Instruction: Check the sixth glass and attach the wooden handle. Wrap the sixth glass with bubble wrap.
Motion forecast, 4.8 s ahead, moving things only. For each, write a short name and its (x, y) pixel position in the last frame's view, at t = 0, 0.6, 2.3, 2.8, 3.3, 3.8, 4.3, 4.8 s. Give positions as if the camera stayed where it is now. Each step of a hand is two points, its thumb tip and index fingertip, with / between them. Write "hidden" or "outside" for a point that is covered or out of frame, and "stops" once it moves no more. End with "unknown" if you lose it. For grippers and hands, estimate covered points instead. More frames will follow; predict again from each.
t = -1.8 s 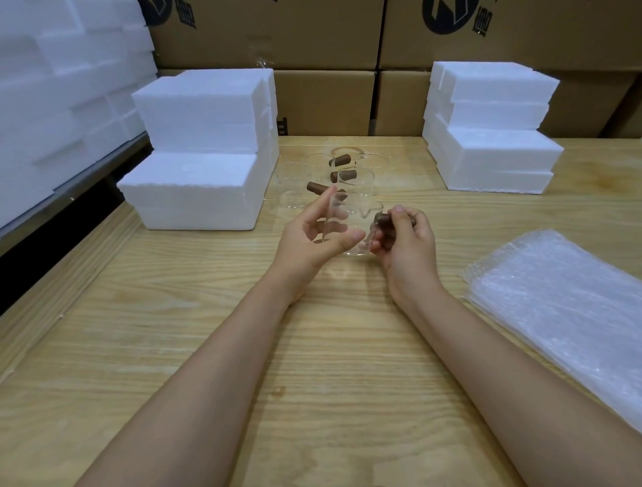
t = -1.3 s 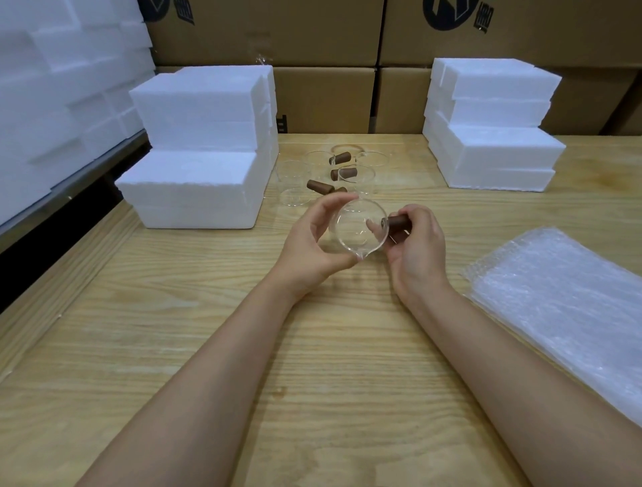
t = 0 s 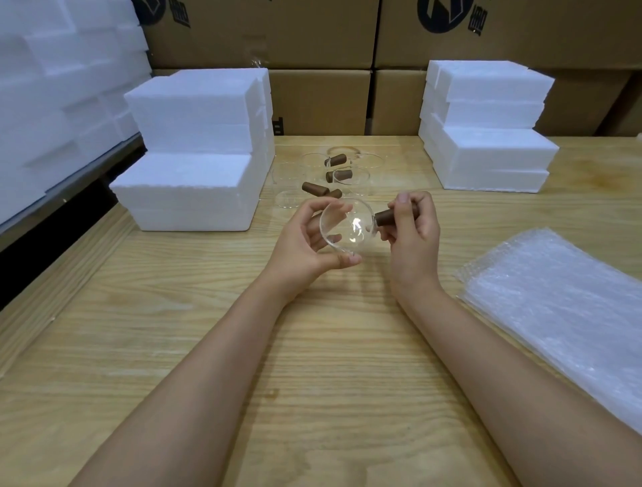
glass cup with wooden handle: (349, 226) (355, 228) (325, 236) (323, 235) (320, 232) (320, 232) (326, 231) (336, 199)
bubble wrap bag: (562, 306) (562, 306) hidden (406, 227) (425, 252) (433, 266) (440, 284) (403, 249)
left hand: (358, 267)/(340, 210) (367, 257)/(347, 206) (332, 226)/(317, 187) (337, 229)/(346, 203) (424, 254)/(397, 206) (391, 241)/(390, 235) (392, 255)/(391, 249) (349, 226)/(345, 240)

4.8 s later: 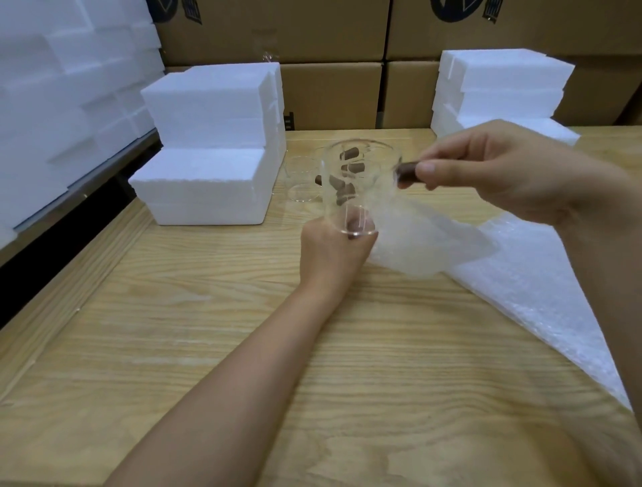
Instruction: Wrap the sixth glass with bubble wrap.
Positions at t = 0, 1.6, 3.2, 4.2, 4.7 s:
glass cup with wooden handle: (359, 186) (411, 214) (360, 196) (353, 194) (341, 191)
bubble wrap bag: (421, 239) (410, 218) (402, 194) (413, 151) (387, 135)
left hand: (365, 217)/(360, 232) (311, 180)/(318, 171) (377, 195)/(361, 185) (369, 190)/(360, 179) (344, 191)/(334, 180)
right hand: (419, 173)/(405, 189) (447, 203)/(432, 203) (401, 221)/(406, 225) (404, 185)/(397, 178) (402, 214)/(405, 203)

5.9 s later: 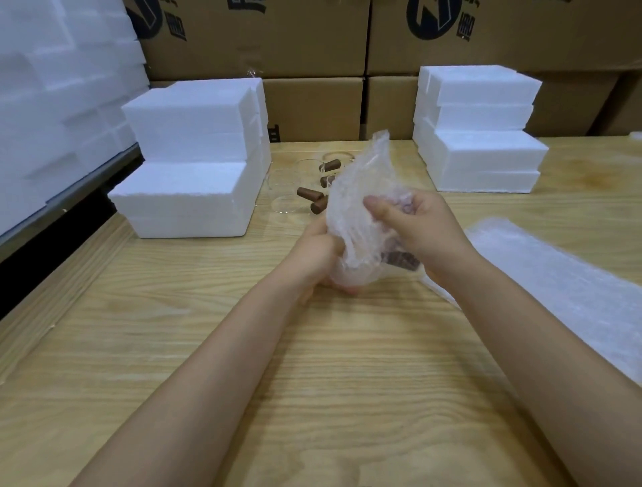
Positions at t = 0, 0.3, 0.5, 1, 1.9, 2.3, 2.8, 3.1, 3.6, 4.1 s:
glass cup with wooden handle: (357, 253) (364, 253) (371, 258) (357, 253) (368, 236) (352, 243) (354, 240) (350, 239) (380, 241) (348, 218)
bubble wrap bag: (363, 221) (363, 239) (371, 256) (361, 253) (368, 237) (358, 247) (356, 240) (352, 239) (382, 241) (353, 217)
left hand: (349, 240)/(365, 216) (364, 250)/(377, 219) (381, 241)/(380, 234) (338, 252)/(363, 222) (379, 238)/(368, 216) (350, 241)/(357, 216) (339, 241)/(348, 216) (337, 244)/(347, 222) (402, 276)/(381, 213) (368, 229)/(342, 184)
right hand: (364, 200)/(369, 217) (367, 242)/(362, 211) (378, 243)/(358, 223) (372, 249)/(347, 231) (380, 235)/(362, 209) (349, 238)/(342, 217) (353, 251)/(341, 220) (353, 252)/(337, 222) (394, 245)/(374, 231) (382, 215)/(382, 199)

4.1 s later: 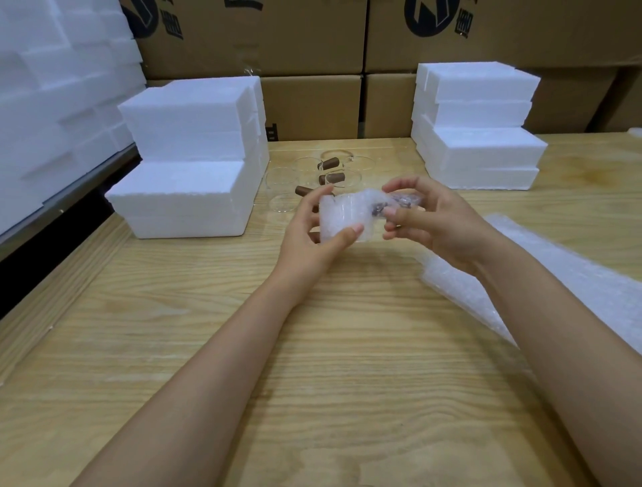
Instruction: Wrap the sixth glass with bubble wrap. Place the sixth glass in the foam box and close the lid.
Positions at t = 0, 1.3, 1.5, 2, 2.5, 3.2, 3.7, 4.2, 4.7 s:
glass cup with wooden handle: (347, 216) (315, 238) (296, 233) (279, 222) stops
bubble wrap bag: (352, 215) (318, 237) (299, 232) (282, 220) stops
white foam box base: (485, 148) (485, 148) (485, 148) (485, 148) (485, 148) (490, 146) (364, 103) (157, 240) (220, 200)
white foam box lid: (483, 179) (483, 179) (483, 179) (483, 179) (483, 179) (487, 178) (354, 154) (158, 294) (139, 280)
left hand: (367, 227)/(340, 181) (320, 261)/(308, 215) (303, 253)/(290, 212) (282, 225)/(264, 190) (436, 182)/(415, 167) (445, 163)/(444, 151) (261, 112)/(278, 89) (44, 226)/(78, 265) (118, 202)/(114, 207)
right hand: (381, 213)/(381, 197) (349, 244)/(348, 233) (337, 236)/(325, 217) (339, 221)/(329, 186) (559, 149)/(569, 154) (555, 145)/(548, 149) (453, 121)/(449, 136) (222, 241)/(232, 245) (312, 208)/(316, 223)

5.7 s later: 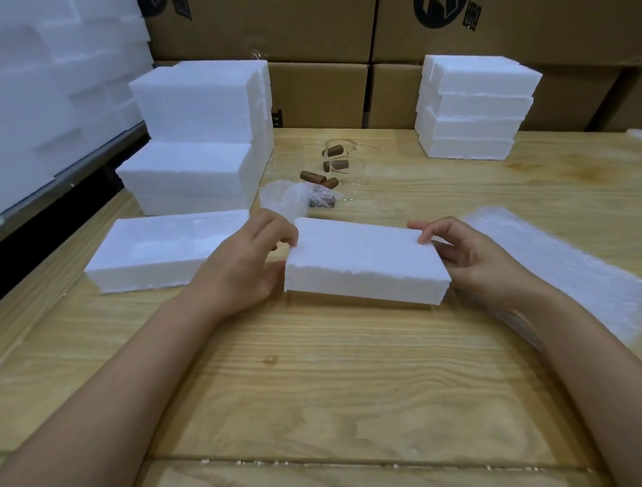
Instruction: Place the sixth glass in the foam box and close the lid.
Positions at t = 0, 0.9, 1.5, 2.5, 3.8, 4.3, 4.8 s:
glass cup with wooden handle: (286, 201) (286, 201) (286, 201) (315, 169) (346, 182) (341, 168) (340, 185)
bubble wrap bag: (291, 200) (291, 200) (291, 200) (319, 169) (350, 183) (345, 168) (344, 185)
white foam box base: (364, 259) (360, 238) (358, 262) stops
left hand: (278, 261)/(294, 242) (278, 230)/(292, 202) (286, 204)/(286, 180) (312, 170)/(311, 154) (351, 209)/(337, 163) (332, 215)/(326, 150) (331, 221)/(327, 162)
right hand: (421, 268)/(420, 247) (428, 235)/(411, 208) (429, 198)/(414, 191) (346, 173)/(355, 169) (394, 169)/(397, 189) (389, 175)/(397, 167) (382, 211)/(390, 186)

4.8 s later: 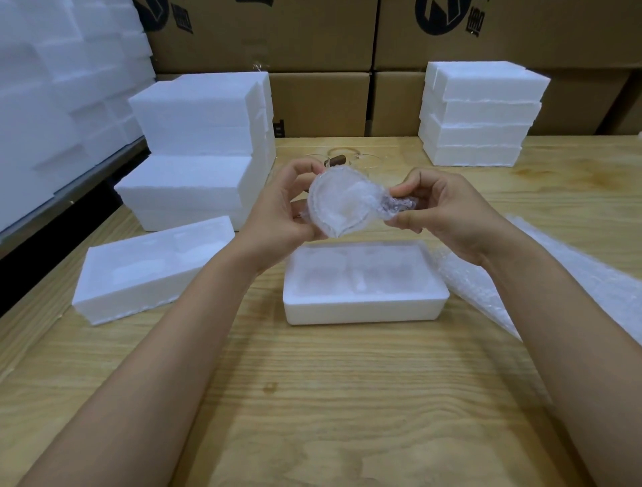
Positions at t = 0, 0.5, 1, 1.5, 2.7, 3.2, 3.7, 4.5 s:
glass cup with wooden handle: (341, 202) (333, 222) (328, 255) (332, 257) (327, 257) (327, 257) (327, 257) hidden
bubble wrap bag: (346, 202) (338, 221) (332, 254) (336, 256) (333, 258) (333, 258) (333, 258) hidden
white foam box lid: (154, 269) (154, 269) (154, 269) (154, 269) (219, 144) (327, 128) (382, 196) (363, 237)
left hand: (333, 237)/(328, 177) (327, 258)/(343, 181) (313, 282)/(322, 233) (326, 277)/(323, 249) (227, 161)/(224, 144) (275, 157)/(294, 132) (286, 155)/(318, 176) (293, 215)/(297, 224)
right hand: (386, 227)/(395, 201) (384, 230)/(391, 221) (367, 262)/(377, 252) (366, 267)/(375, 254) (380, 170)/(373, 172) (401, 157)/(389, 150) (436, 169)/(419, 182) (396, 200)/(401, 216)

